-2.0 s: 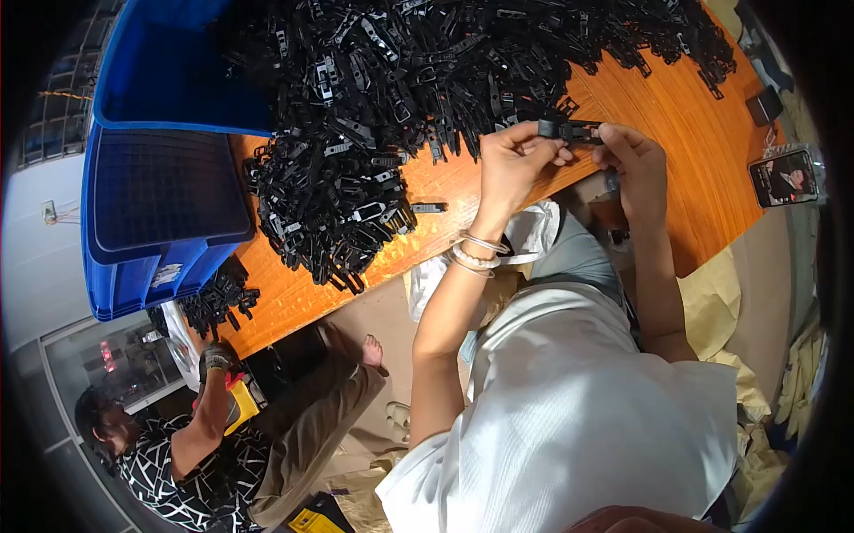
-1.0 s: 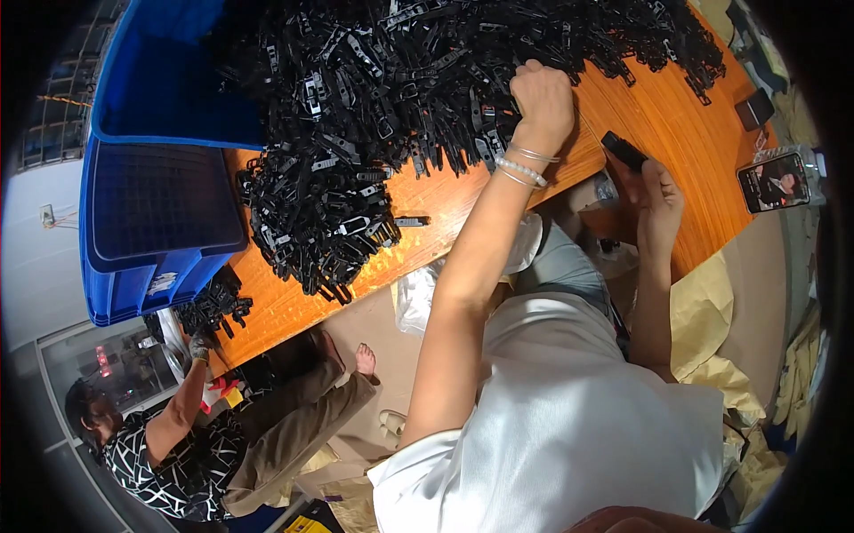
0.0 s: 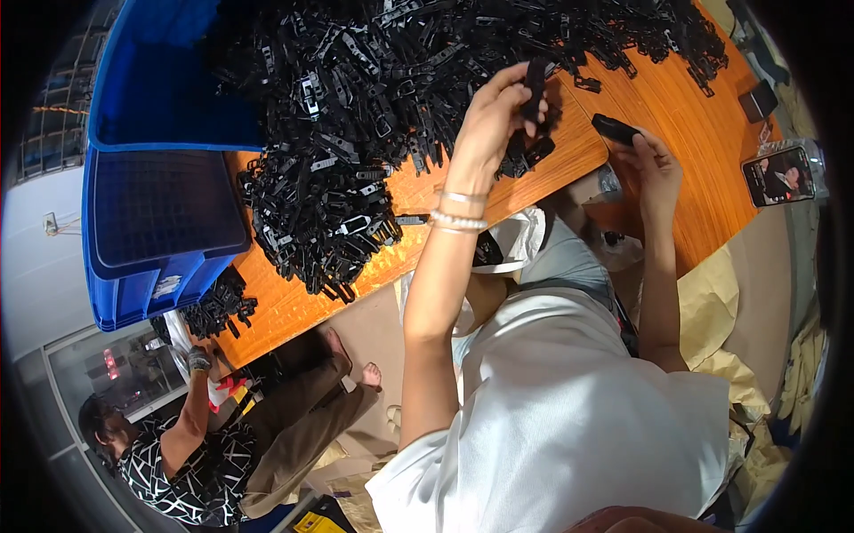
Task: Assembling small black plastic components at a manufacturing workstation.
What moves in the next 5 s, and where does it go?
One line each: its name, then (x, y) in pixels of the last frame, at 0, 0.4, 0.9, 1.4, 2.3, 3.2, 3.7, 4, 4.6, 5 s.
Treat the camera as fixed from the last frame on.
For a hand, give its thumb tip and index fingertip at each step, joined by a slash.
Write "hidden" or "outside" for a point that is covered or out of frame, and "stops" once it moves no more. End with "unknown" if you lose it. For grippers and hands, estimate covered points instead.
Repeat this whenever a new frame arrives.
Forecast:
black plastic buckle assembly: (615, 129) (565, 157) (534, 184) hidden hidden hidden hidden hidden hidden hidden
black plastic cover strip: (534, 88) (543, 133) (529, 175) hidden hidden hidden hidden hidden hidden hidden
black plastic buckle assembly: (412, 219) (412, 219) (412, 219) (444, 206) (517, 178) (531, 210) (607, 163) (596, 140) (569, 148) (563, 165)
left hand: (523, 88)/(532, 70) (539, 154)/(548, 153) (534, 205)/(523, 171) (421, 225)/(414, 206) (516, 186)/(513, 160) (526, 188)/(546, 199) (536, 127)/(533, 125) (530, 123)/(527, 116) (560, 159)/(566, 151) (579, 171)/(577, 177)
right hand: (637, 136)/(630, 126) (584, 159)/(581, 134) (563, 182)/(549, 153) (513, 244)/(503, 229) (563, 184)/(557, 174) (554, 219)/(545, 211) (629, 166)/(615, 161) (619, 150)/(609, 142) (598, 149)/(590, 152) (591, 173)/(585, 163)

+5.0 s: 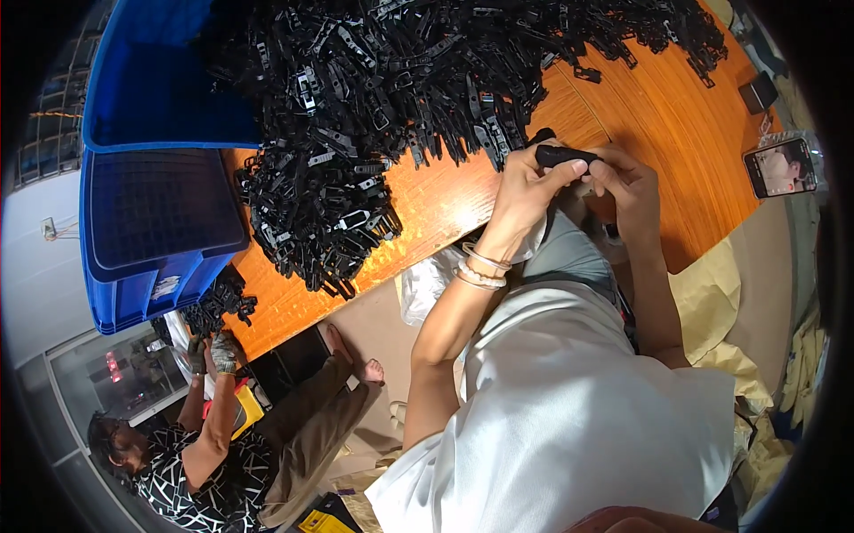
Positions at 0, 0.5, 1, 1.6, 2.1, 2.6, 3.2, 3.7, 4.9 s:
black plastic buckle assembly: (566, 157) (544, 177) (534, 169) (534, 178) (533, 186) hidden hidden hidden hidden
black plastic cover strip: hidden hidden (494, 98) (529, 159) (528, 179) hidden hidden hidden hidden
black plastic buckle assembly: hidden hidden hidden hidden hidden hidden (405, 210) (487, 177) (511, 181)
left hand: (582, 163)/(580, 169) (523, 102)/(508, 99) (495, 86)/(491, 88) (526, 150)/(530, 140) (528, 203)/(523, 173) (365, 230)/(359, 218) (415, 212)/(405, 211) (481, 177)/(477, 171) (500, 182)/(518, 166)
right hand: (594, 165)/(587, 155) (564, 175)/(558, 169) (552, 171)/(547, 165) (565, 168)/(561, 166) (557, 183)/(544, 158) (513, 235)/(503, 227) (580, 92)/(574, 84) (569, 109)/(565, 95) (532, 176)/(519, 172)

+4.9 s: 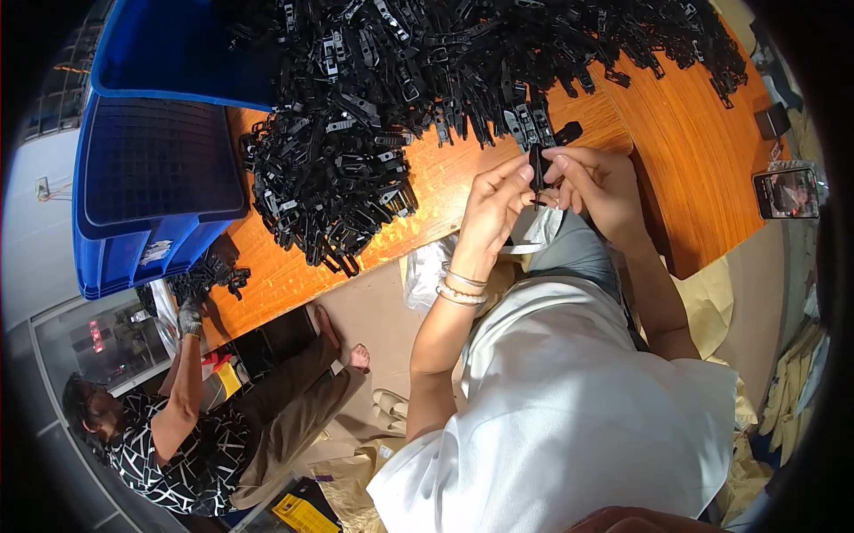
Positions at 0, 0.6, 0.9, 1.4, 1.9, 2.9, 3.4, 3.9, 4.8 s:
black plastic buckle assembly: (538, 168) (544, 181) (552, 186) (541, 166) (613, 161) (588, 143) (577, 150) (629, 135) (596, 159)
left hand: (526, 167)/(544, 154) (520, 173)/(534, 172) (532, 190)/(538, 175) (524, 184)/(525, 164) (494, 155)/(490, 140) (575, 151)/(580, 146) (592, 154)/(587, 156) (585, 93)/(588, 82) (561, 170)/(568, 142)
right hand: (560, 165)/(548, 159) (568, 184)/(567, 176) (568, 193)/(567, 189) (562, 165)/(557, 177) (632, 158)/(622, 166) (616, 142)/(609, 150) (604, 154)/(598, 148) (651, 145)/(642, 139) (620, 156)/(612, 143)

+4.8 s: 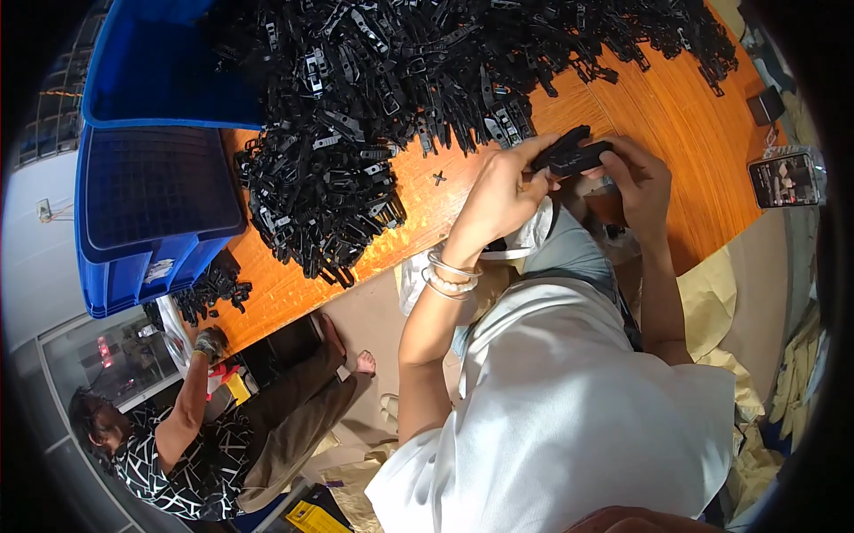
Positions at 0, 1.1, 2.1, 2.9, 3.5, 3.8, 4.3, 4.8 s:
black plastic buckle assembly: hidden hidden (496, 184) (521, 184) (541, 183) (567, 172) (562, 134) (531, 156)
left hand: (546, 173)/(552, 144) (379, 208)/(372, 193) (488, 173)/(497, 157) (518, 192)/(525, 166) (529, 189)/(531, 160) (536, 149)/(539, 146) (496, 122)/(494, 128) (511, 168)/(513, 158)
right hand: (606, 155)/(597, 142) (521, 225)/(511, 213) (611, 85)/(613, 71) (559, 195)/(549, 182) (556, 205)/(551, 182) (582, 192)/(577, 172) (581, 143)/(573, 139) (561, 151)/(553, 154)

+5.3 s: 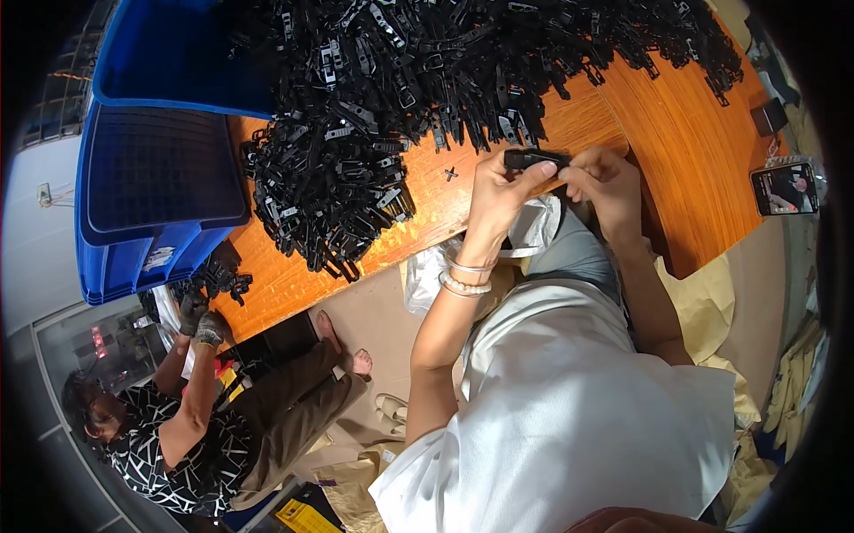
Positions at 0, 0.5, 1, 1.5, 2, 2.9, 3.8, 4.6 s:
black plastic buckle assembly: (536, 160) (602, 137) (575, 139) (552, 129) (571, 143) (529, 194) hidden hidden
black plastic cover strip: hidden hidden hidden (481, 75) (545, 129) (523, 187) hidden hidden
left hand: (551, 166)/(548, 164) (553, 98)/(545, 82) (505, 58)/(495, 61) (488, 68)/(480, 86) (562, 142)/(553, 127) (535, 212)/(532, 185) (392, 208)/(382, 196) (439, 166)/(428, 167)
right hand: (564, 171)/(562, 163) (620, 147)/(613, 140) (600, 144)/(592, 138) (574, 127)/(565, 120) (581, 150)/(575, 133) (556, 191)/(542, 172) (538, 226)/(527, 213) (601, 106)/(605, 102)

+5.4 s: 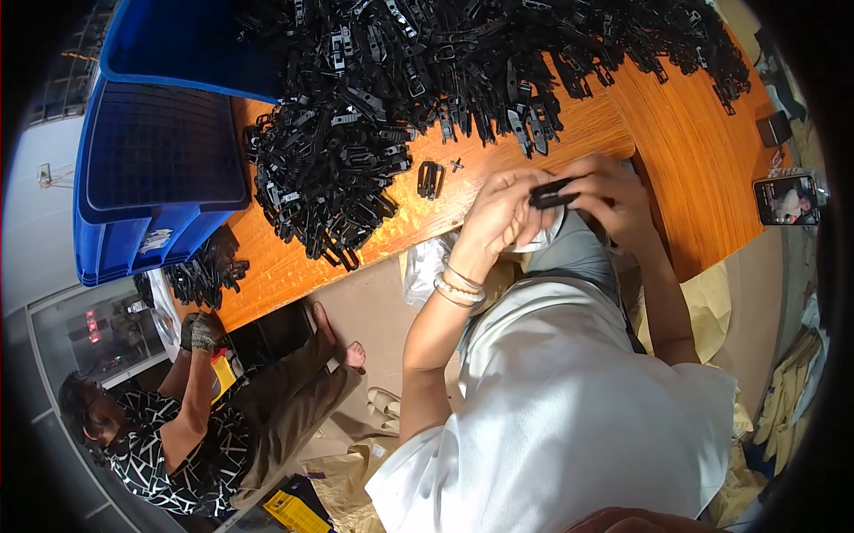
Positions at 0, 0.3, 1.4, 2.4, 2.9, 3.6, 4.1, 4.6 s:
black plastic buckle assembly: (552, 195) (580, 152) (536, 163) (547, 165) (551, 174) (536, 199) hidden hidden
black plastic cover strip: hidden hidden hidden (510, 94) (534, 162) (531, 192) hidden hidden
black plastic buckle base: (424, 179) (424, 179) (424, 179) (424, 179) (424, 179) (424, 179) (419, 176) (455, 160)
left hand: (539, 174)/(552, 188) (523, 135)/(509, 142) (548, 167)/(546, 172) (514, 100)/(502, 97) (543, 185)/(546, 164) (533, 215)/(531, 192) (424, 182)/(414, 182) (461, 172)/(455, 177)
right hand: (573, 206)/(566, 189) (596, 169)/(590, 156) (562, 170)/(562, 178) (566, 167)/(562, 153) (571, 179)/(566, 158) (564, 198)/(550, 176) (567, 149)/(559, 138) (592, 94)/(594, 87)

